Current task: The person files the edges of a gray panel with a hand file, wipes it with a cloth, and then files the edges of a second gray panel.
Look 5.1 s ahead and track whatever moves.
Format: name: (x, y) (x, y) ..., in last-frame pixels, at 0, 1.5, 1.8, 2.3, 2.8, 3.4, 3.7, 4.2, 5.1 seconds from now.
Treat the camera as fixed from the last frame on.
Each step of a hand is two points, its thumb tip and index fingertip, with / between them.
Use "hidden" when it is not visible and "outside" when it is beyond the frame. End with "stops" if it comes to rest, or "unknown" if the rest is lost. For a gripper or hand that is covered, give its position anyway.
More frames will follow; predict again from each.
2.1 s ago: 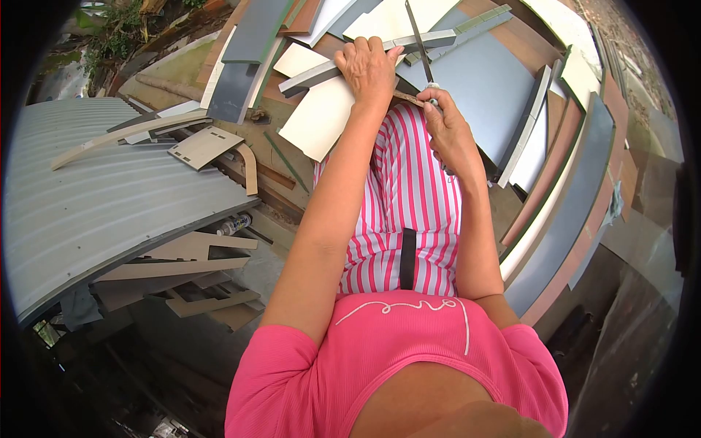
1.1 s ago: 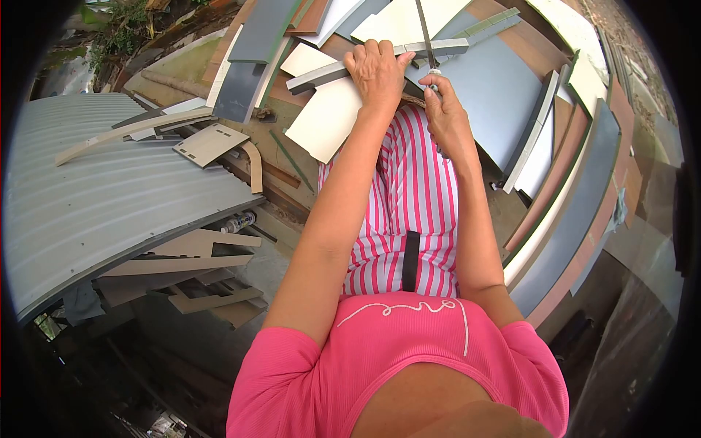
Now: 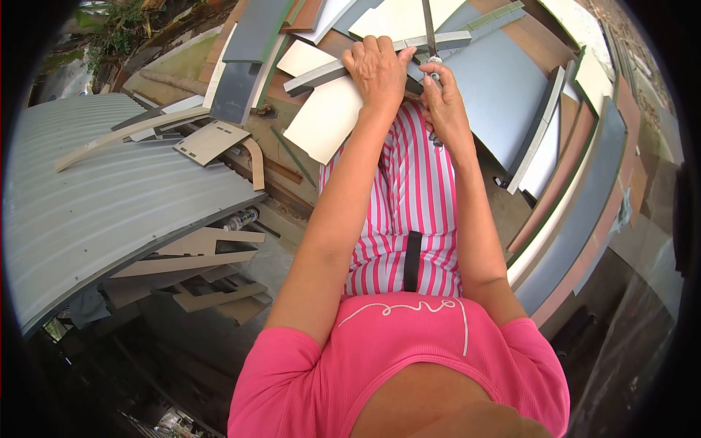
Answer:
right hand: (424, 79)/(421, 71) (431, 82)/(425, 75) (431, 95)/(426, 88) (434, 95)/(427, 88) (439, 88)/(431, 82) (431, 90)/(425, 84) (433, 87)/(427, 80) (445, 86)/(436, 79) (441, 85)/(433, 79)

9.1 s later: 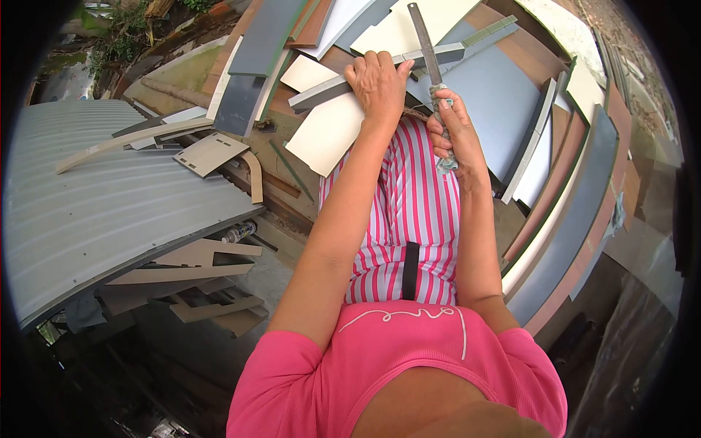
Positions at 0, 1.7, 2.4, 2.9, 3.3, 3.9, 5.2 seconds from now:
metal blade with cloth-wrapped handle: hidden hidden (437, 86) (436, 86) (436, 86) (435, 83) (452, 88)

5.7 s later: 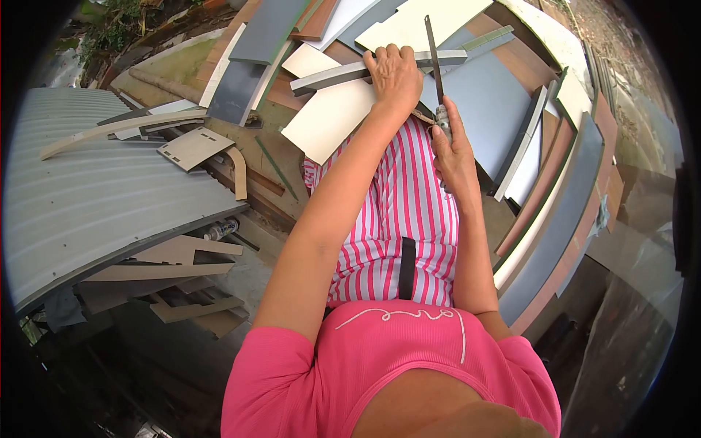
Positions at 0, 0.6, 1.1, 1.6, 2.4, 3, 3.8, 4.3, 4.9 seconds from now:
metal blade with cloth-wrapped handle: (441, 103) (443, 105) (439, 96) (437, 80) (447, 115) (432, 77) (439, 118) (435, 100) (434, 114)
right hand: (436, 127)/(445, 103) (438, 133)/(447, 107) (436, 122)/(440, 97) (435, 101)/(439, 76) (446, 145)/(453, 116) (430, 104)/(436, 81) (434, 148)/(441, 119) (431, 127)/(438, 97) (429, 138)/(439, 108)

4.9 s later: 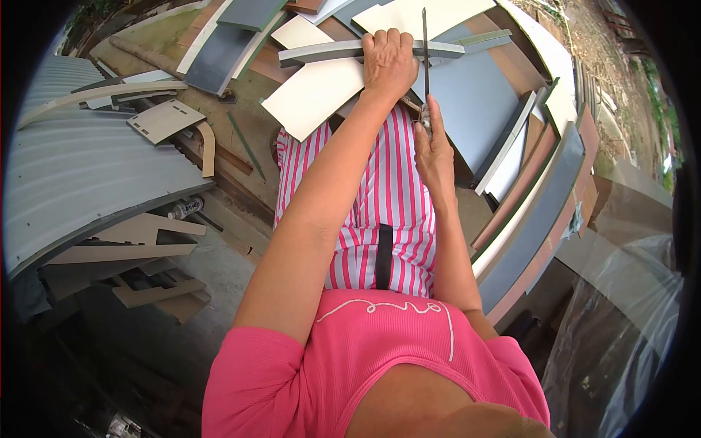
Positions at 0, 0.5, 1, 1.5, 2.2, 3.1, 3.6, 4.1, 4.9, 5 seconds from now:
metal blade with cloth-wrapped handle: (427, 101) (429, 78) (427, 61) (427, 53) (430, 72) (430, 66) (429, 71) (431, 87) (429, 60) (430, 74)
right hand: (418, 125)/(433, 96) (421, 104)/(434, 77) (420, 87)/(432, 62) (419, 77)/(431, 53) (418, 96)/(431, 72) (424, 89)/(434, 65) (420, 90)/(431, 67) (422, 110)/(433, 83) (420, 76)/(432, 54) (420, 95)/(433, 71)

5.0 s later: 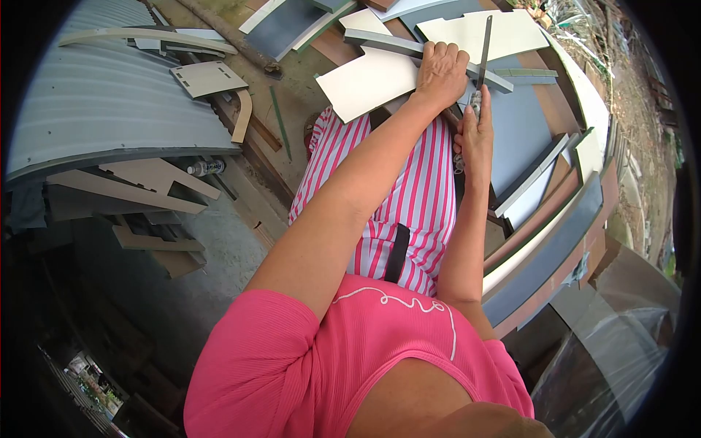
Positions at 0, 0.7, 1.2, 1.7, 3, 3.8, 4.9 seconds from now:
metal blade with cloth-wrapped handle: (479, 92) (467, 118) (472, 114) (471, 111) (461, 101) (472, 105) (471, 106)
narrow gray panel strip: (432, 53) (431, 52) (432, 53) (449, 71) hidden (428, 50) (431, 54)
right hand: (465, 108)/(481, 90) (457, 133)/(473, 112) (460, 127)/(477, 107) (458, 126)/(473, 107) (470, 97)/(482, 73) (459, 123)/(473, 103) (458, 121)/(479, 101)

